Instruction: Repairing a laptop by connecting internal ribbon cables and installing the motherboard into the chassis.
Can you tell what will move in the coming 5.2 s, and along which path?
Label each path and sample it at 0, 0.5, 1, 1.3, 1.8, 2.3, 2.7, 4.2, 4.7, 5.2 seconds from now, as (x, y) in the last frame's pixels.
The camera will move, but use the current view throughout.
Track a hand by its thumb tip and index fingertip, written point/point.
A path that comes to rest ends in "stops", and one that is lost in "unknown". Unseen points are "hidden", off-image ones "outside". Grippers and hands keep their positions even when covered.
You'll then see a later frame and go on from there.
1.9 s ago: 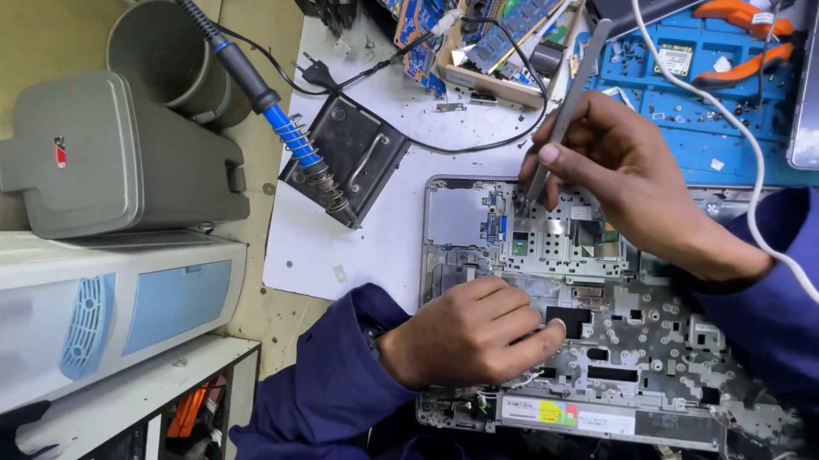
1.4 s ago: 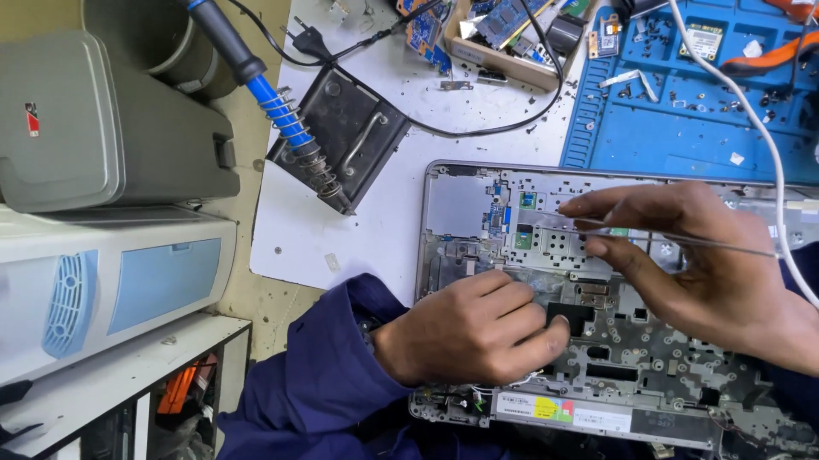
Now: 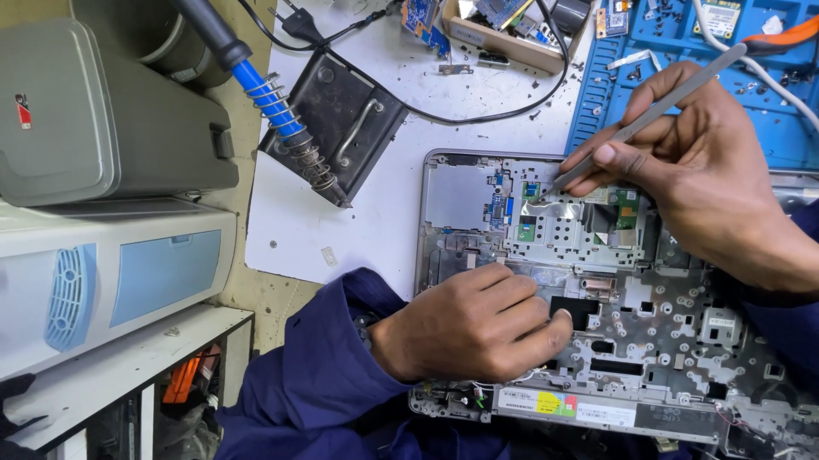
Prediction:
metal tweezers: (646, 118) (644, 118) (632, 189) (625, 193) (617, 204) (619, 202) (692, 371) hidden hidden outside
left hand: (568, 315)/(553, 319) (565, 316)/(553, 320) (562, 313)/(546, 319) (563, 314)/(540, 319) (561, 313)/(540, 319) (560, 310)/(540, 318) (563, 314)/(540, 322) (561, 325)/(565, 318) (561, 328)/(562, 323) (440, 256)/(437, 214)
right hand: (599, 143)/(628, 121) (600, 142)/(631, 121) (576, 208)/(590, 191) (575, 206)/(581, 195) (566, 211)/(564, 197) (563, 209)/(564, 196) (609, 324)/(600, 305) unknown

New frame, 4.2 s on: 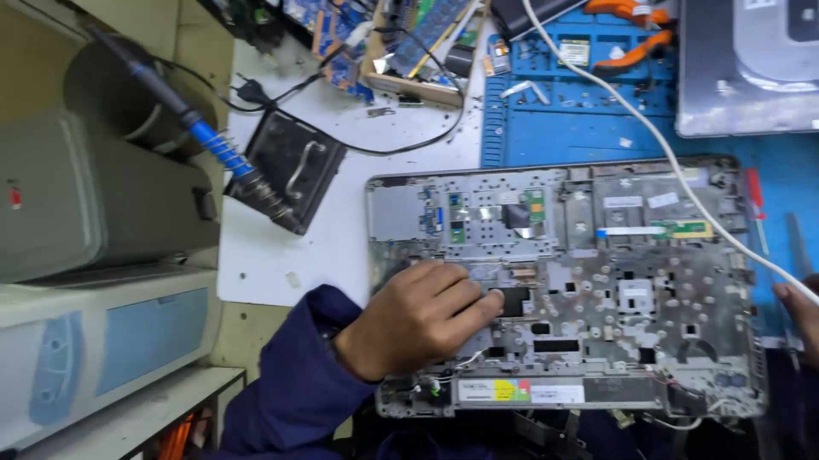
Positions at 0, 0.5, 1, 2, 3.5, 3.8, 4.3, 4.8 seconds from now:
red-handled screwdriver: (758, 215) hidden hidden (394, 148) (407, 167) (406, 161) (387, 182) (423, 166)
left hand: (493, 304)/(496, 297) (492, 305)/(493, 301) (358, 237)/(347, 201) (415, 209)/(416, 191) (425, 196)/(429, 195) (425, 209)/(420, 157) (411, 185)/(428, 179) (444, 194)/(449, 131)

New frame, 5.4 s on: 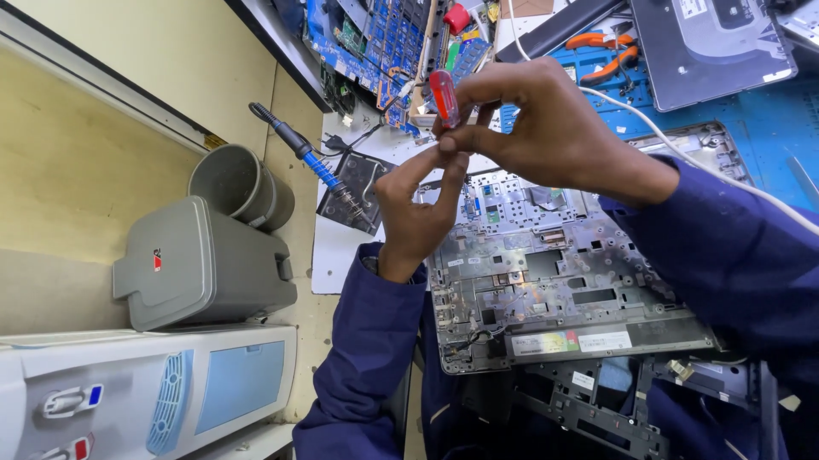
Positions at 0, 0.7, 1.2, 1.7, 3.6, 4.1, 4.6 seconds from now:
red-handled screwdriver: (452, 130) (542, 70) (639, 85) (671, 167) (721, 329) (642, 254) (605, 272)
left hand: (464, 159)/(460, 143) (460, 178)/(474, 158) (498, 193)/(500, 182) (543, 242)/(549, 223) (454, 197)/(460, 187) (438, 206)/(447, 176) (444, 207)/(448, 177)
right hand: (440, 144)/(452, 134) (500, 97)/(514, 50) (579, 128)/(601, 46) (620, 212)/(628, 118) (773, 352)/(719, 342) (637, 268)/(607, 238) (624, 299)/(590, 265)

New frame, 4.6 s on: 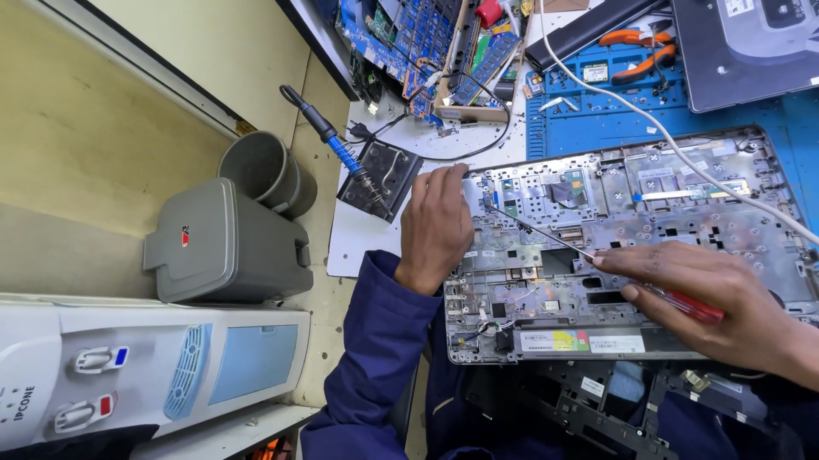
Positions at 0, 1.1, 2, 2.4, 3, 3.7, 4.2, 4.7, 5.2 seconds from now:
metal tweezers: outside outside outside outside outside outside (672, 154) (552, 131) hidden
red-handled screwdriver: (614, 270) (577, 287) (595, 285) (603, 281) (573, 287) (570, 285) (665, 278) (673, 249) (600, 231)
left hand: (458, 197)/(464, 168) (458, 202)/(485, 176) (459, 201)/(473, 176) (461, 201)/(474, 177) (462, 202)/(488, 182) (458, 195)/(489, 184) (456, 207)/(480, 183) (460, 202)/(468, 169) (458, 203)/(464, 171)
right hand: (631, 297)/(599, 262) (593, 337)/(559, 286) (596, 333)/(566, 275) (598, 313)/(566, 264) (584, 344)/(554, 290) (581, 343)/(553, 289) (661, 286)/(637, 265) (695, 272)/(652, 239) (685, 257)/(642, 220)

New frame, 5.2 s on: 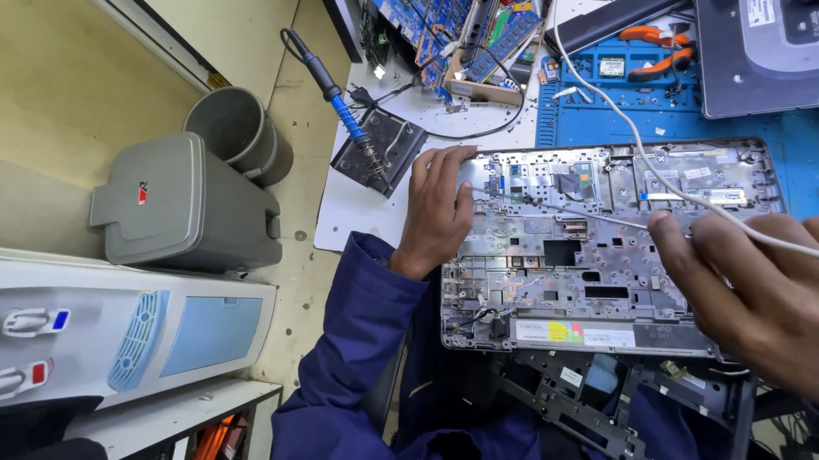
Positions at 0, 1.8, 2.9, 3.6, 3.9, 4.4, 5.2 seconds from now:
metal tweezers: hidden (776, 327) (527, 181) (514, 186) (517, 190) (509, 190) (517, 194)
red-handled screwdriver: (640, 226) outside hidden hidden hidden hidden hidden
right hand: (702, 261)/(664, 220) (731, 358)/(758, 391) (561, 180)/(553, 175) (553, 182)/(542, 182) (547, 187)/(547, 196) (545, 198)/(540, 203) (535, 199)/(528, 196)

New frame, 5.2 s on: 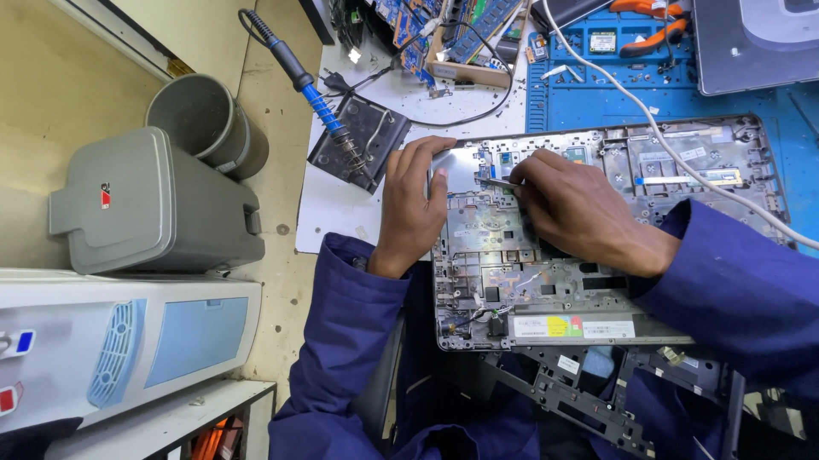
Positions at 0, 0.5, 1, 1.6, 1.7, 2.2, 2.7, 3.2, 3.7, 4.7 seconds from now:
metal tweezers: (504, 184) (504, 185) (506, 186) (514, 198) (513, 197) (511, 197) (515, 198) (510, 197) (514, 196) (495, 203)
left hand: (436, 172)/(454, 143) (424, 173)/(436, 141) (422, 174)/(424, 136) (428, 172)/(426, 142) (430, 172)/(426, 142) (433, 172)/(427, 143) (435, 171)/(429, 142) (436, 170)/(432, 143) stops
right hand: (524, 189)/(517, 186) (526, 189)/(519, 187) (526, 189)/(520, 185) (533, 210)/(536, 196) (533, 208)/(538, 196) (538, 205)/(541, 200) (533, 207)/(538, 196) (527, 205)/(532, 196) (529, 204)/(533, 193) (514, 217)/(511, 203)

